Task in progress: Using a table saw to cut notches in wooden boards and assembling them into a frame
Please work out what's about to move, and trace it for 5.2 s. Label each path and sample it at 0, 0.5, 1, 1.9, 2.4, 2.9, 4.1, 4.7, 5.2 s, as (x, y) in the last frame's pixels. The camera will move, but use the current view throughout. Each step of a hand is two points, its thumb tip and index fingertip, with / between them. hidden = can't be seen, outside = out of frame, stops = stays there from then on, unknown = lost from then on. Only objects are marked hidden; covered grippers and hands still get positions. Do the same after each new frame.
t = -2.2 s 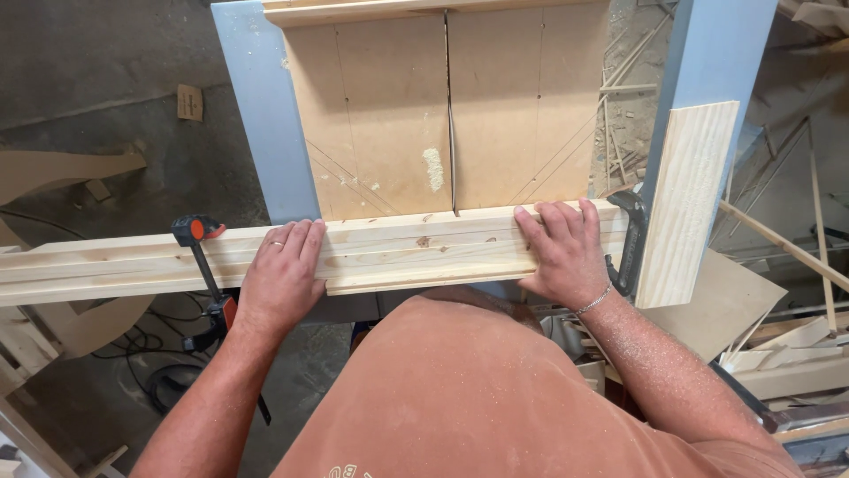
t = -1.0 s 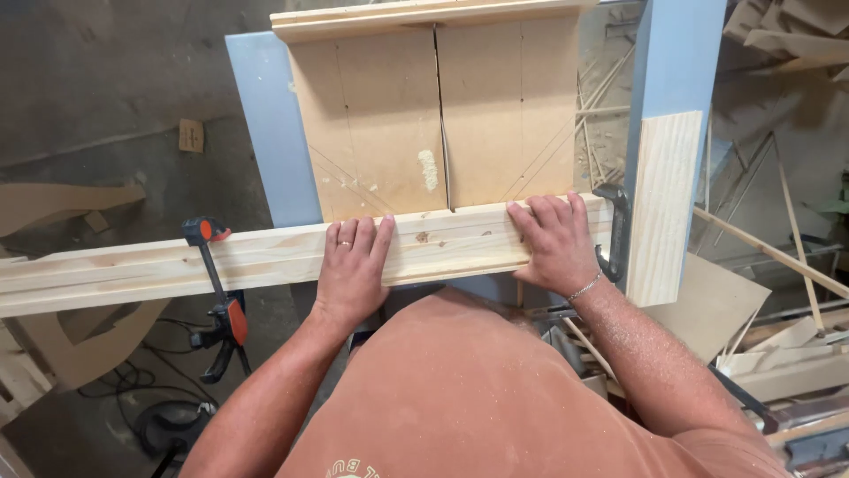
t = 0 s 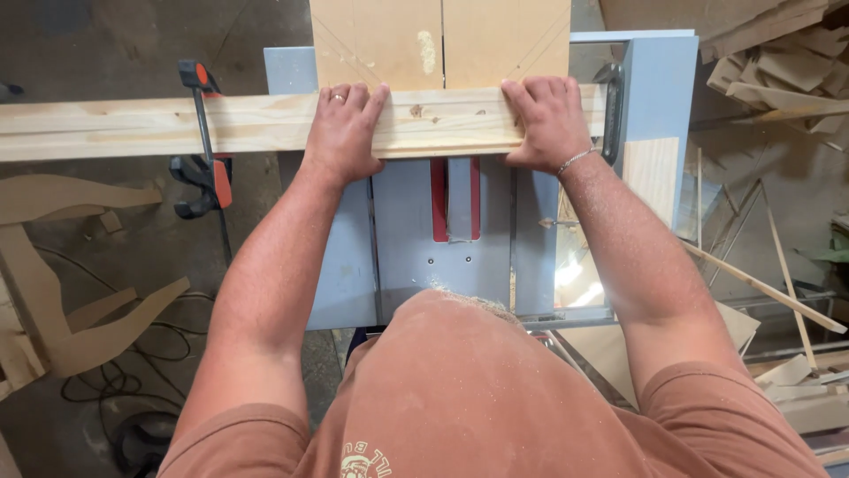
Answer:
clamped bundle of long pine boards: (302, 123) (316, 235) (336, 247) (335, 245) (322, 244) (314, 212) (303, 171) (326, 245) (334, 245)
wooden crosscut sled: (442, 46) (446, 132) (446, 143) (446, 143) (443, 146) (445, 106) (444, 71) (447, 145) (445, 141)
left hand: (375, 167)/(383, 91) (376, 260)/(392, 204) (321, 289)/(331, 225) (322, 269)/(330, 217) (368, 280)/(386, 222) (367, 236)/(386, 181) (370, 209)/(383, 136) (352, 291)/(358, 223) (323, 263)/(330, 215)
right hand: (504, 156)/(506, 92) (511, 265)/(504, 201) (498, 270)/(505, 216) (490, 270)/(505, 213) (497, 267)/(504, 212) (503, 239)/(505, 179) (512, 196)/(508, 132) (506, 270)/(506, 214) (494, 268)/(506, 213)

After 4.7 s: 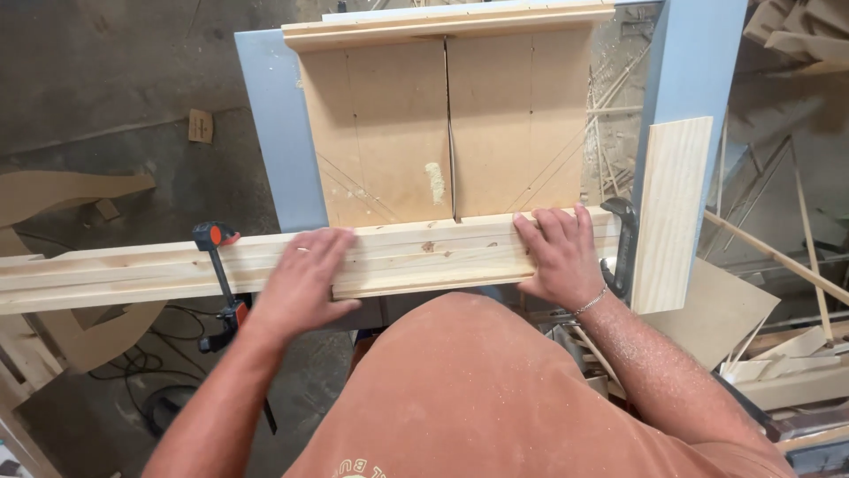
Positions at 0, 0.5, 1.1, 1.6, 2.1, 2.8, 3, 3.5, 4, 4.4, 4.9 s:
clamped bundle of long pine boards: (322, 262) (331, 260) (332, 259) (323, 260) (311, 233) (288, 115) (286, 126) (314, 248) (336, 260) stops
wooden crosscut sled: (450, 141) (448, 136) (448, 136) (448, 136) (445, 103) (441, 27) (442, 25) (447, 119) (448, 135) stops
left hand: (353, 307)/(355, 236) (320, 278)/(324, 228) (320, 276)/(323, 229) (361, 310)/(365, 237) (371, 252)/(382, 198) (362, 159)/(365, 72) (362, 165)/(366, 81) (376, 272)/(386, 213) (320, 299)/(332, 235) (319, 275)/(326, 228) (320, 273)/(326, 228)
right hand: (516, 275)/(517, 219) (503, 275)/(517, 218) (501, 275)/(515, 217) (504, 274)/(516, 216) (517, 249)/(516, 185) (519, 142)/(522, 69) (522, 147)/(522, 77) (519, 263)/(517, 199) (517, 274)/(517, 217) (513, 273)/(516, 215) (504, 275)/(516, 217)

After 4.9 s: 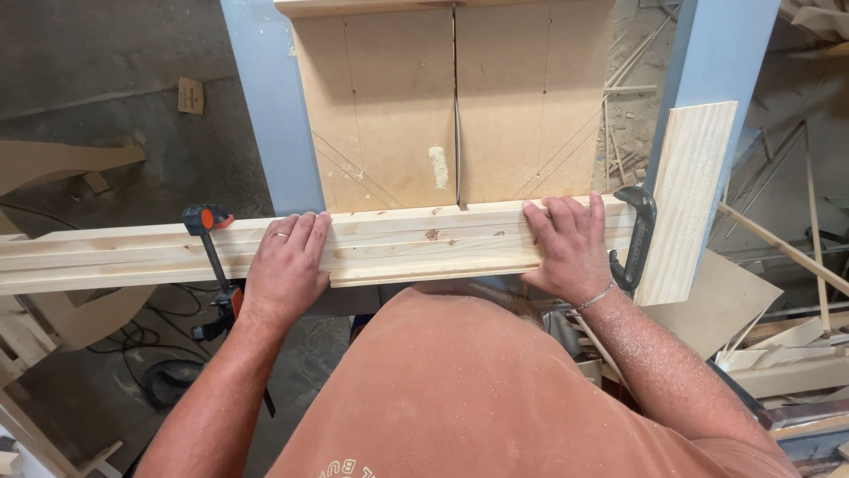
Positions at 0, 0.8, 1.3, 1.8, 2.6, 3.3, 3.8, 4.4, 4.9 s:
clamped bundle of long pine boards: (332, 248) (315, 248) (298, 157) (286, 104) (332, 249) (330, 247) (323, 245) (308, 214) (293, 127)
wooden crosscut sled: (456, 116) (456, 124) (452, 35) outside (457, 118) (457, 118) (457, 118) (454, 78) (452, 6)
left hand: (319, 261)/(326, 215) (370, 260)/(388, 214) (363, 188)/(376, 117) (364, 148)/(372, 57) (341, 286)/(338, 221) (322, 261)/(328, 214) (353, 300)/(365, 222) (373, 238)/(388, 178) (365, 167)/(378, 84)
right hand: (510, 267)/(526, 207) (513, 265)/(529, 207) (529, 184)/(533, 105) (531, 133)/(541, 58) (524, 266)/(528, 207) (507, 267)/(527, 205) (509, 263)/(530, 205) (519, 235)/(531, 169) (535, 160)/(538, 72)

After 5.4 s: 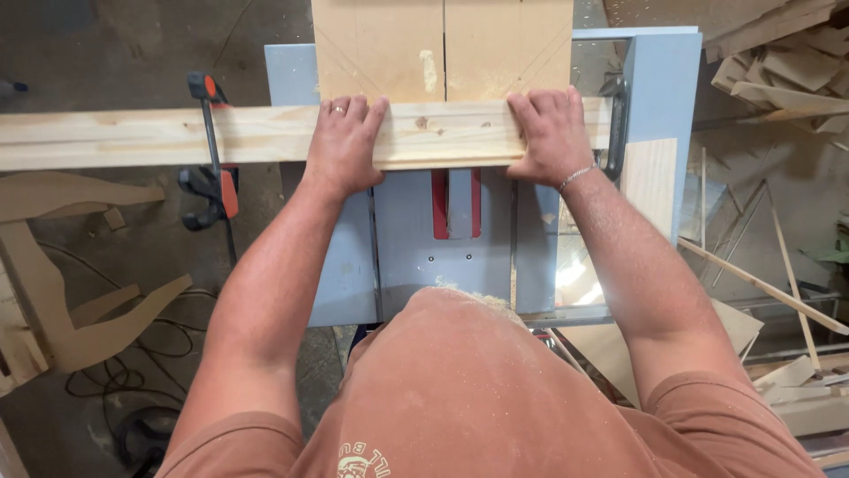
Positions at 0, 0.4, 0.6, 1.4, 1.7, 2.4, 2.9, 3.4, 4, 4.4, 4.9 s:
clamped bundle of long pine boards: (306, 134) (319, 224) (324, 244) (334, 244) (334, 245) (324, 237) (317, 197) (310, 123) (328, 235) (343, 242) (342, 241)
wooden crosscut sled: (443, 53) (448, 118) (447, 146) (447, 141) (447, 141) (446, 138) (445, 92) (445, 42) (447, 134) stops
left hand: (373, 174)/(381, 103) (378, 251)/(390, 193) (367, 273)/(378, 215) (323, 265)/(331, 214) (324, 262)/(332, 214) (370, 258)/(388, 207) (370, 223)/(385, 165) (368, 166)/(381, 93) (375, 256)/(389, 203) (332, 282)/(344, 222) (329, 260)/(341, 215)
right hand: (506, 165)/(513, 108) (513, 254)/(512, 190) (506, 273)/(510, 213) (495, 272)/(508, 213) (495, 271)/(509, 213) (494, 266)/(510, 208) (506, 228)/(512, 163) (514, 162)/(514, 88) (506, 265)/(512, 204) (500, 272)/(511, 214) (498, 270)/(510, 212)

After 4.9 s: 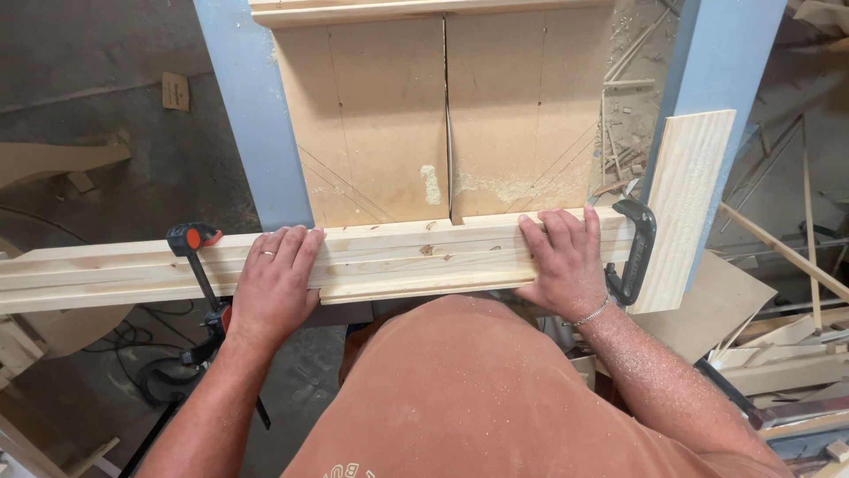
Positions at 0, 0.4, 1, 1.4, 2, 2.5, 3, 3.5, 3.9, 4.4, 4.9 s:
clamped bundle of long pine boards: (324, 262) (325, 263) (323, 262) (321, 263) (324, 262) (319, 261) (309, 238) (290, 158) (268, 118) (282, 204) (293, 294)
wooden crosscut sled: (447, 129) (447, 129) (447, 129) (447, 129) (447, 129) (447, 129) (447, 105) (442, 45) (440, 10) (444, 57) (448, 172)
left hand: (311, 280)/(320, 231) (329, 315)/(342, 239) (309, 281)/(320, 231) (308, 281)/(319, 231) (311, 282)/(322, 233) (347, 308)/(366, 236) (363, 250)/(380, 205) (344, 187)/(361, 114) (344, 160)/(352, 62) (360, 240)/(370, 163) (372, 324)/(383, 271)
right hand: (504, 279)/(520, 219) (502, 278)/(522, 220) (507, 277)/(522, 219) (507, 275)/(522, 220) (506, 276)/(523, 220) (502, 279)/(522, 221) (503, 256)/(526, 197) (515, 184)/(531, 101) (522, 142)/(538, 62) (523, 220)/(530, 147) (521, 302)/(522, 249)

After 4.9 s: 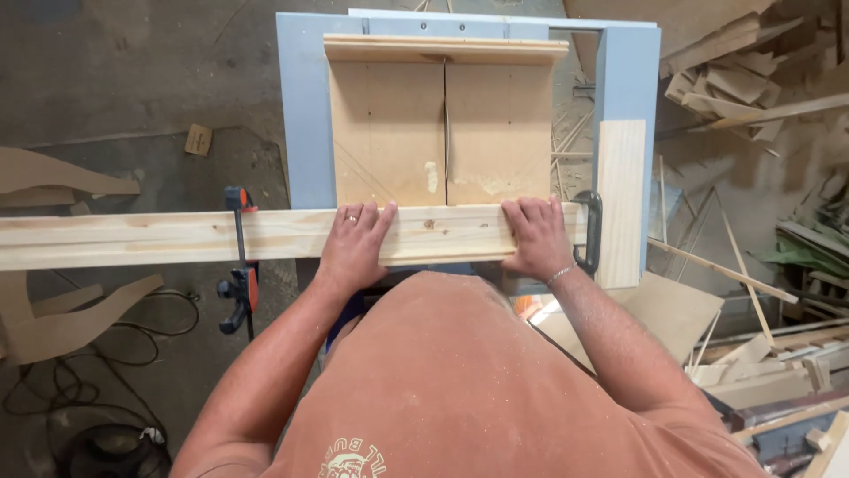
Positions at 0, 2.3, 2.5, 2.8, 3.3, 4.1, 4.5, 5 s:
clamped bundle of long pine boards: (312, 235) (193, 245) (243, 242) (271, 247) (326, 246) stops
X-shaped wooden cross: hidden hidden hidden (250, 169) (567, 159) (583, 187) (581, 183) (591, 185)
right hand: (506, 262)/(504, 205) (489, 270)/(501, 232) (483, 269)/(498, 212) (486, 271)/(498, 210) (497, 255)/(506, 213) (511, 225)/(511, 213) (519, 224)/(517, 213) (521, 226)/(519, 211)

